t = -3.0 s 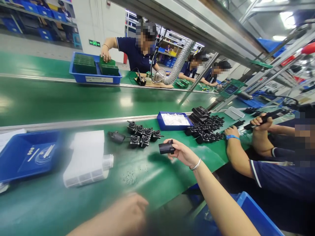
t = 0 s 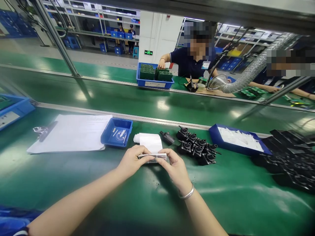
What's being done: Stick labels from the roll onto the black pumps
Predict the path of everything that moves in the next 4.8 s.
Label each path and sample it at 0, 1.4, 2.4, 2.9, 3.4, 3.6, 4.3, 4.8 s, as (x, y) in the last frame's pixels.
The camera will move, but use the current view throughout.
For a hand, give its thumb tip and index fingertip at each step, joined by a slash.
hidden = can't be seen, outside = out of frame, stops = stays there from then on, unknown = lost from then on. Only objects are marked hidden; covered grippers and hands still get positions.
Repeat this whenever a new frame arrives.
small strip of labels: hidden hidden (158, 156) (154, 160) (156, 165) (152, 173) (159, 179) (196, 177)
left hand: (153, 158)/(151, 158) (151, 155)/(146, 161) (150, 156)/(147, 159) (151, 162)/(149, 161) (151, 158)/(148, 157) (150, 157)/(150, 157) (146, 151)/(146, 147) (174, 152)/(176, 141)
right hand: (158, 158)/(159, 157) (159, 158)/(161, 162) (168, 161)/(169, 156) (157, 158)/(157, 153) (160, 161)/(157, 155) (153, 156)/(152, 152) (164, 176)/(164, 176) (200, 177)/(197, 178)

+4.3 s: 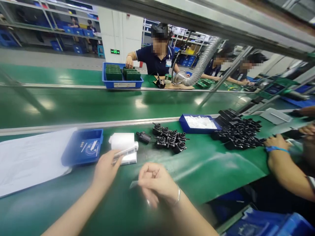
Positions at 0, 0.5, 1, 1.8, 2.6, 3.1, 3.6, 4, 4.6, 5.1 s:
black pump: (144, 138) (143, 137) (149, 149) (162, 177) (158, 181) (160, 181) (159, 186) (160, 185) (162, 186) (163, 186)
small strip of labels: (135, 185) (171, 167) (171, 168) (185, 184) (179, 185) (184, 186) (185, 190) (173, 193) (166, 194) (164, 194)
left hand: (122, 157)/(122, 153) (151, 149)/(151, 138) (147, 139)/(149, 135) (166, 185)/(167, 167) (163, 189)/(162, 171) (157, 187)/(159, 166) (165, 184)/(163, 178) (167, 188)/(160, 177) (159, 177)/(161, 174) (160, 178)/(162, 174)
right hand: (139, 180)/(140, 179) (174, 166)/(172, 168) (176, 167)/(173, 170) (183, 180)/(181, 178) (177, 181)/(175, 179) (182, 183)/(182, 183) (182, 187)/(183, 187) (174, 189)/(177, 196) (168, 190)/(173, 199) (166, 189)/(169, 198)

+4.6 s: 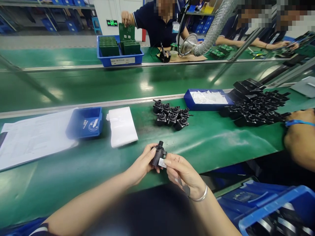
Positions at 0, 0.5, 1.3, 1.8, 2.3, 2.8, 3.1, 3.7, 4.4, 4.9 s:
black pump: (159, 156) (160, 156) (159, 154) (159, 154) (151, 150) (165, 148) (150, 132) (142, 128) (133, 123) (133, 123)
black pump: (161, 119) (161, 119) (161, 119) (161, 119) (161, 119) (161, 119) (161, 119) (161, 119) (163, 147) (155, 151)
white label roll: (122, 127) (122, 127) (122, 127) (122, 127) (122, 127) (122, 127) (122, 127) (116, 122) (116, 126) (116, 126)
small strip of labels: (163, 163) (161, 163) (161, 163) (163, 165) (176, 158) (192, 152) (197, 155) (194, 156) (186, 155) (175, 158)
left hand: (156, 148)/(160, 147) (156, 149)/(160, 146) (158, 152)/(160, 146) (161, 158)/(160, 146) (162, 157)/(155, 145) (167, 155)/(170, 142) (151, 137)/(156, 126) (144, 128)/(149, 120) (167, 152)/(168, 138) (162, 152)/(160, 143)
right hand: (165, 159)/(170, 167) (163, 159)/(166, 167) (162, 159)/(166, 166) (162, 160)/(166, 166) (175, 156)/(175, 161) (198, 154)/(196, 147) (201, 156)/(199, 151) (200, 156)/(197, 153) (191, 156)/(190, 152) (179, 158)/(180, 154)

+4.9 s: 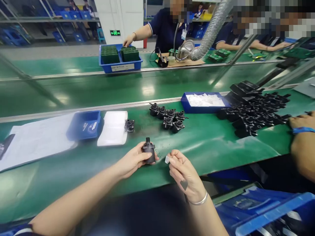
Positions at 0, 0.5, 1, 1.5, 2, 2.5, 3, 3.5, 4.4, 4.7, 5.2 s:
black pump: (149, 152) (150, 157) (149, 157) (149, 156) (149, 156) (148, 156) (148, 156) (142, 150) (136, 132) (135, 130) (135, 130)
black pump: (168, 123) (168, 123) (168, 123) (168, 123) (168, 123) (168, 123) (168, 123) (168, 123) (168, 123) (168, 123) (165, 134)
small strip of labels: (167, 159) (150, 162) (148, 164) (148, 164) (150, 165) (150, 164) (151, 164) (162, 159) (170, 158) (174, 157) (178, 158)
left hand: (154, 153)/(154, 145) (145, 150)/(151, 144) (146, 152)/(150, 145) (147, 153)/(149, 145) (150, 158)/(149, 145) (147, 154)/(149, 145) (151, 160)/(149, 145) (147, 151)/(147, 144) (134, 138)/(135, 128) (162, 136)/(167, 121) (171, 138)/(166, 130)
right hand: (170, 159)/(172, 155) (152, 159)/(159, 158) (151, 160)/(159, 158) (150, 161)/(159, 158) (150, 160)/(159, 158) (150, 161)/(158, 158) (151, 159)/(158, 157) (163, 156)/(165, 157) (176, 158)/(177, 152) (179, 157)/(182, 152) (182, 157)/(185, 152)

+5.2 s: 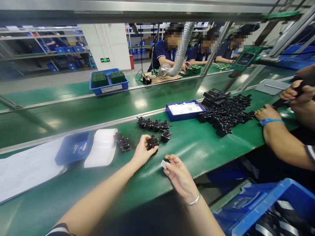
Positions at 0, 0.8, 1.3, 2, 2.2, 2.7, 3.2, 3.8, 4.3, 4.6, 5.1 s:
black pump: (152, 144) (141, 167) (141, 167) (140, 167) (140, 167) (140, 167) (138, 165) (137, 164) (135, 160) (134, 158) (129, 150)
small strip of labels: (164, 165) (138, 174) (137, 174) (138, 175) (138, 175) (141, 175) (138, 169) (135, 172) hidden hidden hidden
left hand: (157, 147)/(152, 140) (137, 163)/(142, 158) (137, 164)/(142, 158) (140, 169)/(142, 157) (140, 169)/(142, 157) (141, 170)/(141, 157) (139, 167)/(139, 157) (143, 170)/(138, 154) (138, 165)/(137, 153) (136, 164)/(136, 152) (111, 143)/(120, 130)
right hand: (167, 163)/(170, 157) (140, 172)/(146, 165) (138, 173)/(144, 165) (138, 173)/(145, 165) (139, 173)/(145, 165) (143, 167)/(149, 163) (151, 166)/(153, 165) (150, 168)/(151, 167) (150, 164)/(152, 163) (143, 163)/(147, 159) (126, 160)/(120, 134)

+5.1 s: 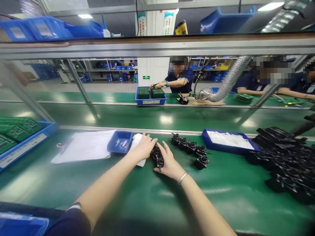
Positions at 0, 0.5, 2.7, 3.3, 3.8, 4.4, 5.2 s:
black pump: (154, 150) (161, 157) hidden hidden hidden hidden hidden
black pump: (157, 155) (163, 163) hidden hidden hidden hidden hidden
black pump: (159, 162) (165, 170) hidden hidden hidden hidden hidden
white label roll: (137, 145) (137, 145) (137, 145) (137, 145) (140, 151) (145, 151) (151, 150)
left hand: (148, 150)/(158, 141) (158, 159)/(167, 145) unknown
right hand: (157, 170)/(158, 144) (163, 178)/(161, 148) unknown

